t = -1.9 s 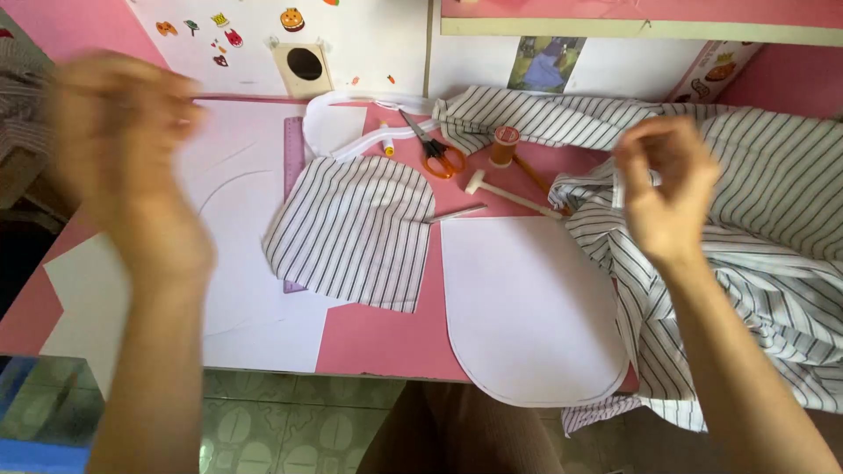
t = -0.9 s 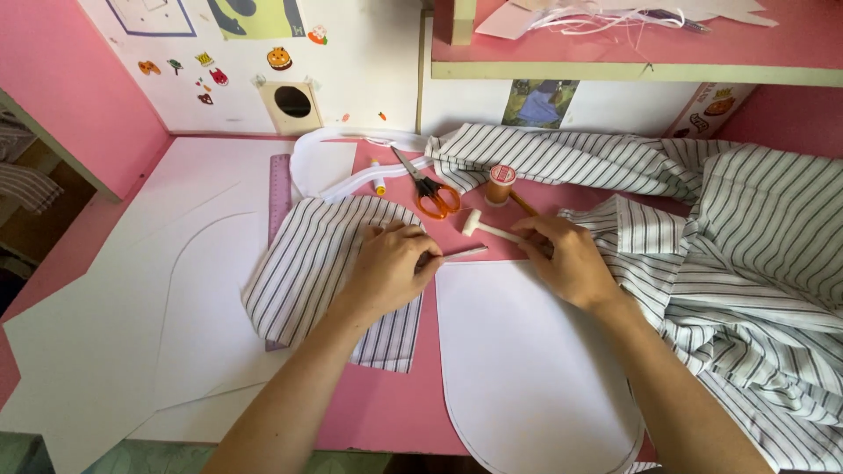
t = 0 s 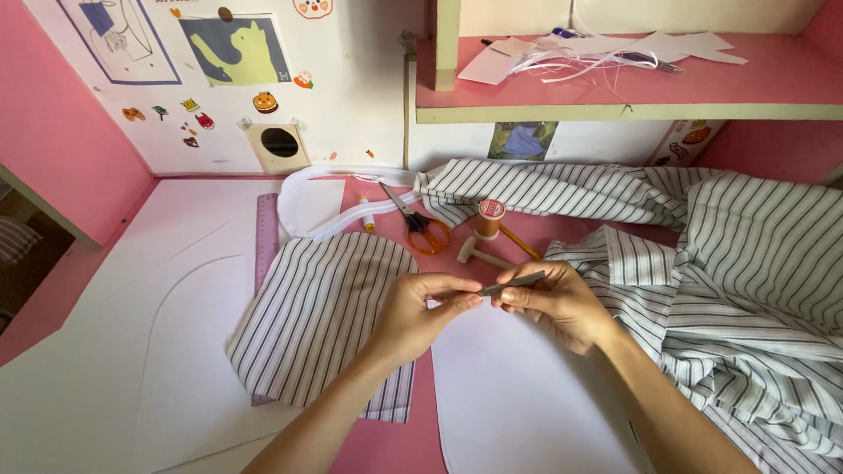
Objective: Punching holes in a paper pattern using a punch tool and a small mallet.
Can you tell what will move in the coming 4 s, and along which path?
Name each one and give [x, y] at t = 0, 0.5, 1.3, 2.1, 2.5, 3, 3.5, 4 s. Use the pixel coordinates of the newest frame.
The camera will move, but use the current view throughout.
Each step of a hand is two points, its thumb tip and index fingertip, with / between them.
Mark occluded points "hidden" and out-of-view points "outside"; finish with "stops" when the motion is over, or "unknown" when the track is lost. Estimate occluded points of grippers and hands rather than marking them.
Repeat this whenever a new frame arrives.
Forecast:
metal punch tool: [508, 284] [487, 284] [460, 266] [459, 270] [459, 269] [461, 282] [443, 267] [442, 266]
left hand: [478, 302]/[484, 285] [479, 297]/[484, 281] [462, 280]/[470, 276] [461, 287]/[462, 291] [460, 285]/[463, 288] [459, 295]/[460, 301] [453, 287]/[461, 283] [451, 279]/[458, 272]
right hand: [497, 296]/[495, 287] [492, 286]/[485, 275] [507, 276]/[505, 266] stops

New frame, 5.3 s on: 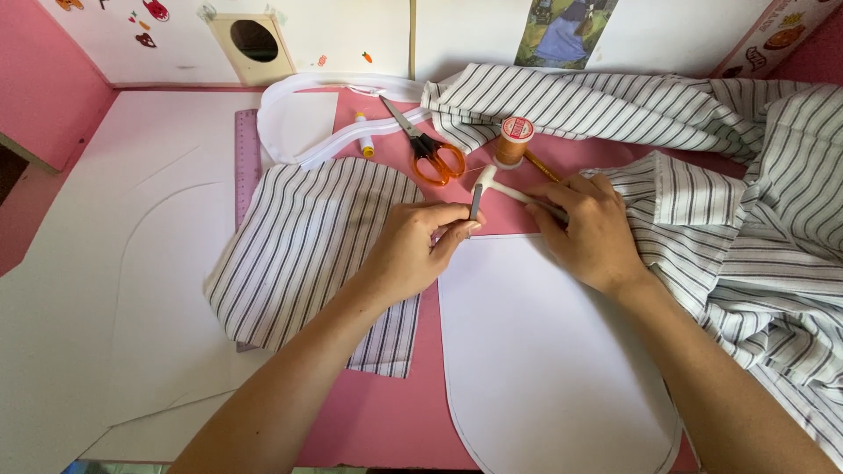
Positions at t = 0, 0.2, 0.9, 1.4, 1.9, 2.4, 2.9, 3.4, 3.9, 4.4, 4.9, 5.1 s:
small wooden mallet: [512, 192] [512, 192] [512, 192] [512, 192] [512, 192] [512, 192] [512, 192] [512, 192] [512, 192] [568, 148] [537, 198] [532, 202]
left hand: [474, 223]/[483, 229] [476, 224]/[484, 227] [473, 224]/[484, 227] [473, 224]/[482, 228] [475, 226]/[481, 237] [473, 228]/[475, 246] [473, 226]/[475, 242] [475, 226]/[477, 241] [473, 227]/[469, 247] [470, 231]/[465, 249] [481, 234]/[478, 239] [476, 231]/[472, 245]
right hand: [540, 208]/[532, 196] [540, 207]/[532, 195] [537, 209]/[533, 196] [540, 208]/[532, 194] [539, 209]/[533, 196] [539, 209]/[533, 195] [538, 208]/[532, 197] [540, 210]/[532, 195] [540, 210]/[533, 196] [591, 179]/[578, 162] [592, 198]/[568, 223] [584, 206]/[567, 216]

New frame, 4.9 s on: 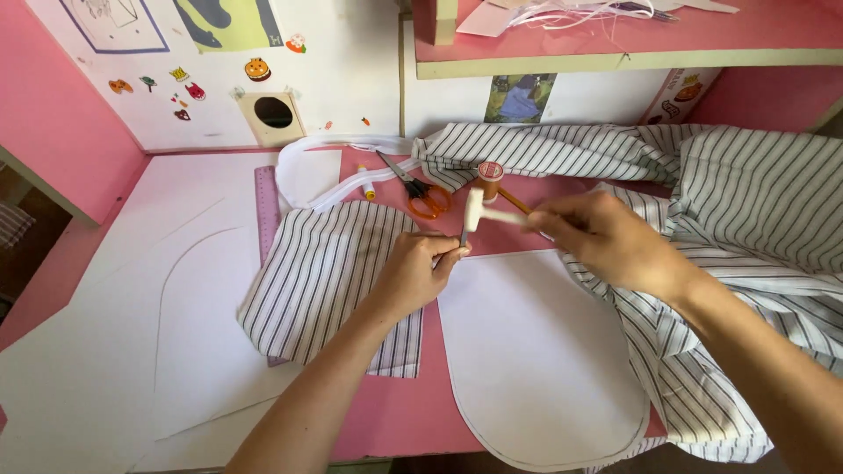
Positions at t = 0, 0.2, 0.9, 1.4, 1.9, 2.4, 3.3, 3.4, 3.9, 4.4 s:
metal punch tool: [464, 238] [464, 233] [455, 228] [464, 235] [467, 233] [464, 234] [465, 233] [464, 233] [457, 232] [447, 225]
small wooden mallet: [507, 217] [504, 220] [478, 212] [479, 204] [478, 207] [483, 203] [502, 207] [503, 199] [474, 192] [468, 198]
left hand: [468, 251]/[465, 256] [464, 249]/[461, 261] [460, 243]/[465, 248] [464, 242]/[466, 257] [467, 244]/[468, 258] [463, 246]/[468, 258] [463, 249]/[469, 258] [464, 248]/[469, 259] [458, 243]/[457, 261] [451, 236]/[455, 244]
right hand: [544, 212]/[531, 233] [539, 218]/[530, 228] [494, 222]/[479, 228] [500, 222]/[483, 221] [498, 224]/[484, 224] [507, 216]/[498, 229] [546, 216]/[527, 223] [537, 220]/[520, 231] [486, 212]/[476, 213] [485, 217]/[473, 217]

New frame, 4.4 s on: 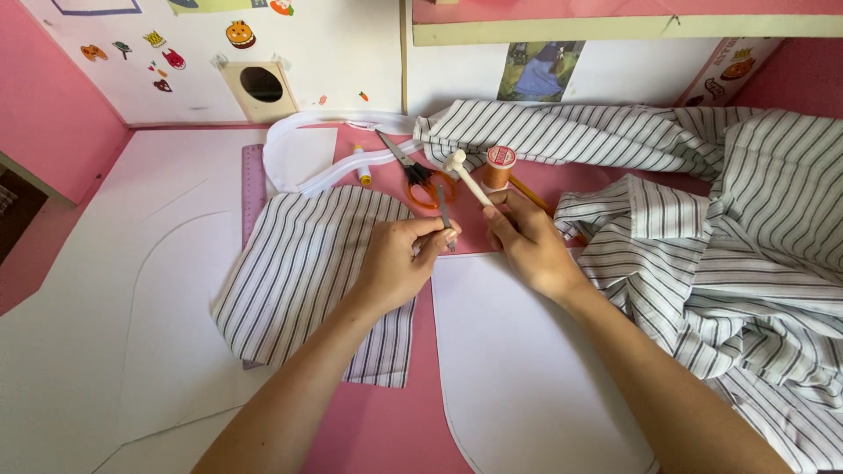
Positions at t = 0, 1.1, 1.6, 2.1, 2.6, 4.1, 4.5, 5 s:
metal punch tool: [445, 217] [463, 227] [464, 228] [460, 229] stops
small wooden mallet: [473, 186] [469, 188] [507, 217] [508, 205] [474, 183] [462, 193] [471, 191] [527, 177]
left hand: [449, 230]/[454, 239] [454, 243]/[459, 257] [459, 246]/[458, 255] [457, 248]/[462, 260] [450, 243]/[452, 259] [457, 240]/[453, 260] [455, 247]/[445, 268] [457, 249]/[457, 252]
right hand: [490, 208]/[477, 208] [486, 210]/[474, 211] [550, 227]/[537, 234] [541, 238]/[544, 264] [489, 204]/[479, 227] [484, 212]/[477, 235] [494, 212]/[487, 240] [550, 216]/[570, 261]

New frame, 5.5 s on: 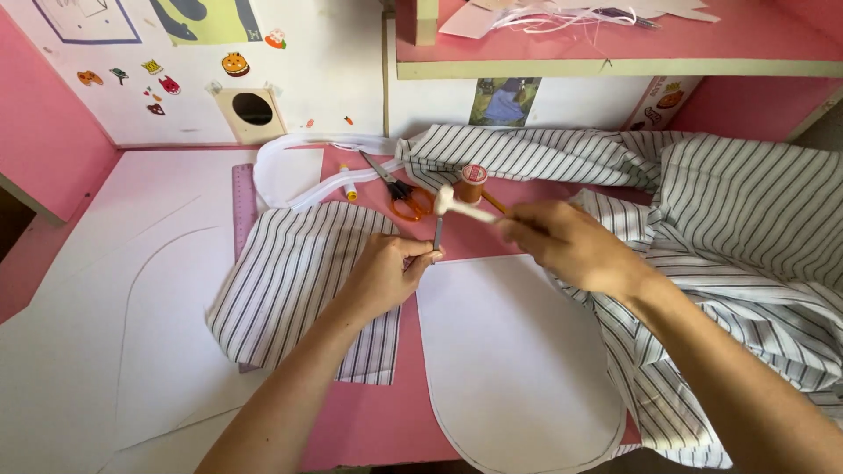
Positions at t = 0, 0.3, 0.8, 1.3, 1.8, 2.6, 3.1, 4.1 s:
metal punch tool: [437, 237] [430, 240] [417, 228] [419, 226] [438, 235] stops
small wooden mallet: [474, 212] [455, 196] [457, 196] [445, 200] [444, 203] [442, 204] [471, 181] [517, 192]
left hand: [433, 256]/[437, 267] [432, 253]/[439, 260] [422, 242]/[435, 236] [423, 244]/[429, 247] [435, 250]/[435, 262] stops
right hand: [511, 219]/[513, 247] [473, 211]/[461, 227] [478, 220]/[465, 230] [474, 221]/[455, 223] [470, 223]/[452, 227] [469, 226]/[453, 231] [506, 208]/[490, 217] [544, 219]/[528, 235]

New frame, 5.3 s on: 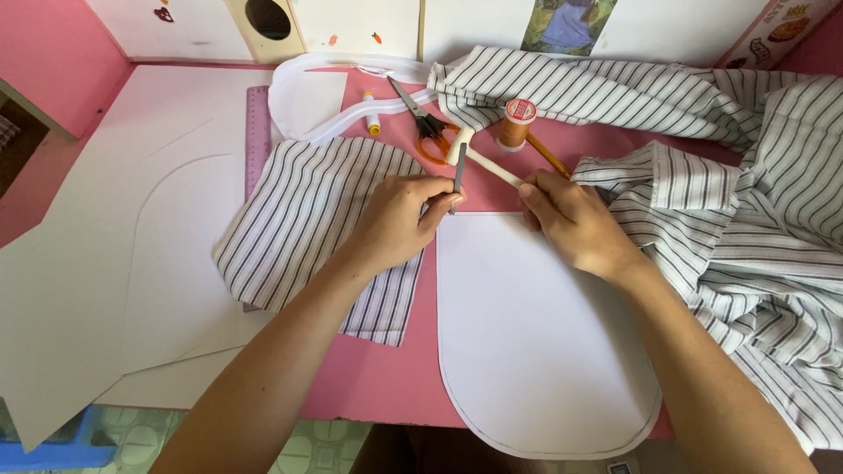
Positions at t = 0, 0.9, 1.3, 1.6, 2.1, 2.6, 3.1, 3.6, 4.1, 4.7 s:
metal punch tool: [458, 178] [462, 180] [464, 179] [465, 181] [469, 185] [466, 185] [468, 189] [452, 177] [438, 163] [454, 172]
small wooden mallet: [493, 167] [489, 172] [489, 173] [489, 170] [542, 157] [553, 142] [582, 139] [493, 165] stops
right hand: [523, 186]/[526, 219] [524, 190]/[527, 219] [522, 190]/[526, 219] [523, 188]/[525, 217] [603, 172]/[580, 186] [599, 169]/[580, 196] [604, 169]/[582, 203] [529, 181]/[523, 211] [526, 184]/[515, 210] [524, 188]/[515, 214]

